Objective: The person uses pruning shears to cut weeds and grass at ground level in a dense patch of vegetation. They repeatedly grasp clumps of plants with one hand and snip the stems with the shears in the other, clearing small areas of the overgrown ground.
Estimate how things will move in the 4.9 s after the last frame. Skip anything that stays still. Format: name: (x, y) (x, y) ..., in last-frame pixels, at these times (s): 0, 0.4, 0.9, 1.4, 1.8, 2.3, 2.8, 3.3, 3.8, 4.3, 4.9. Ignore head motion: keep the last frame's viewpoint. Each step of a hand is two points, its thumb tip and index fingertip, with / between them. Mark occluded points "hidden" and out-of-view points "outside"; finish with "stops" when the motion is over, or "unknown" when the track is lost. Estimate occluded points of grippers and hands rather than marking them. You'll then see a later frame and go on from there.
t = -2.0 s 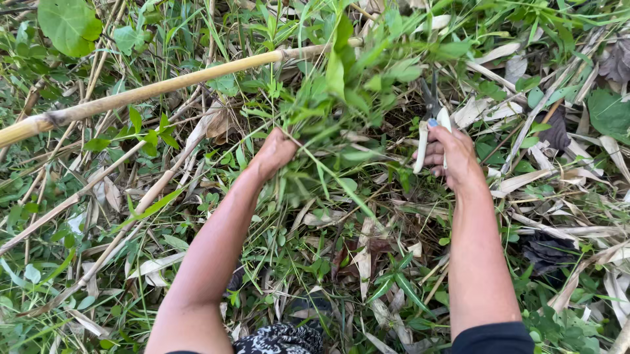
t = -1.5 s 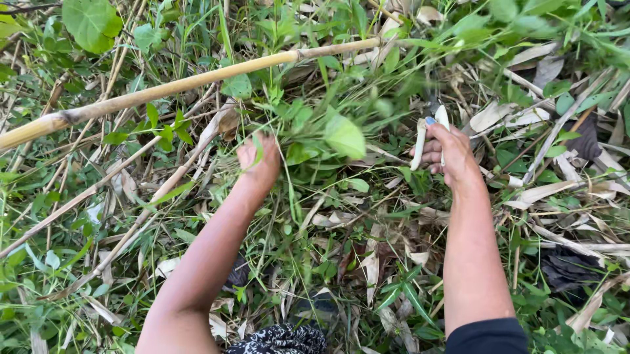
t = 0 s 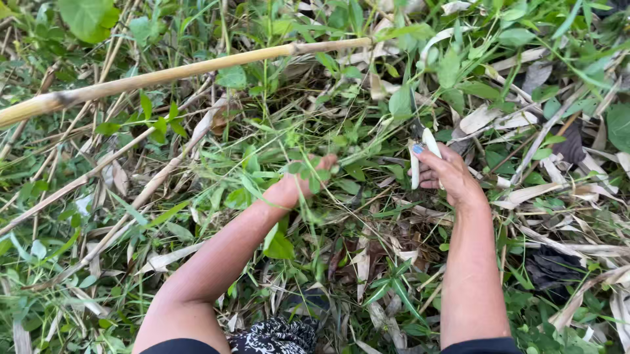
white-handled pruning shears: (420, 141) (408, 184) (403, 146) (405, 166) (460, 148) (402, 142) (406, 141) (385, 138) (402, 144) (405, 133) (383, 136)
large bunch of grass and broad-leaved weeds: (281, 172) (240, 174) stops
small clump of leafy weeds: (433, 79) (388, 161) (387, 106) (385, 87) (365, 157) (320, 154) hidden hidden hidden hidden hidden
tuft of grass with oval-leaved stems: hidden hidden hidden hidden hidden (345, 66) (347, 80) (340, 79) (349, 83) (352, 83) (336, 93)
left hand: (330, 173)/(334, 166) (300, 179)/(305, 168) (312, 199)/(319, 178) (390, 106)/(400, 96) (366, 174)/(362, 166) (366, 138)/(369, 135) (349, 72)/(350, 77) (349, 84)/(357, 93) (379, 88)/(377, 88) (375, 76)/(376, 76) (348, 99)/(357, 108)
right hand: (419, 153)/(417, 152) (414, 185)/(410, 179) (394, 160)/(401, 152) (406, 187)/(416, 168) (465, 180)/(466, 169) (405, 160)/(405, 157) (408, 159)/(408, 152) (385, 150)/(383, 148) (407, 156)/(401, 155) (419, 145)/(402, 150) (385, 144)/(382, 145)

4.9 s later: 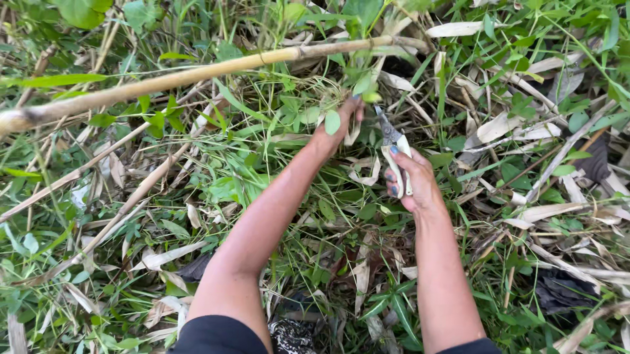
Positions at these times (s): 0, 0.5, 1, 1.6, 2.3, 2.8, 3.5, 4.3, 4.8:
white-handled pruning shears: (392, 143) (373, 151) (379, 146) (378, 147) (372, 143) (386, 142) (397, 140) (394, 155) (371, 160)
tuft of grass with oval-leaved stems: (345, 93) (313, 86) (310, 83) (355, 79) (335, 73) (352, 80) (359, 73) (345, 85) (331, 90)
left hand: (357, 99)/(366, 109) (327, 89)/(318, 96) (316, 73)/(312, 81) (354, 86)/(351, 77) (328, 59)/(325, 66) (351, 66)/(345, 67) (368, 60)/(376, 66) (348, 89)/(345, 86) (336, 97)/(339, 97)
right hand: (394, 152)/(391, 152) (386, 162)/(370, 168) (389, 155)/(378, 158) (389, 156)/(379, 163) (385, 153)/(371, 162) (395, 154)/(386, 159) (408, 155)/(396, 162) (396, 162)/(391, 159) (382, 165)/(374, 174)

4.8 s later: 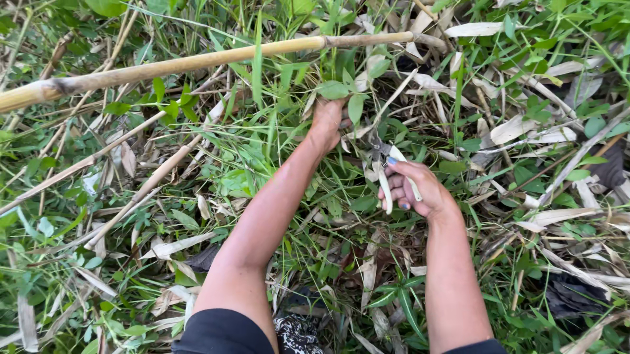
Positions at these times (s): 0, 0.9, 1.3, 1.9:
white-handled pruning shears: (383, 157) (409, 149) (394, 141) (379, 140)
tuft of long green grass: hidden (363, 48) (343, 57) (331, 79)
left hand: (348, 94)/(352, 94) (375, 65)/(359, 55) (353, 72)/(339, 69) (346, 105)/(349, 109)
right hand: (394, 163)/(385, 172) (423, 163)/(410, 170) (409, 153)/(396, 162) (381, 143)/(376, 146)

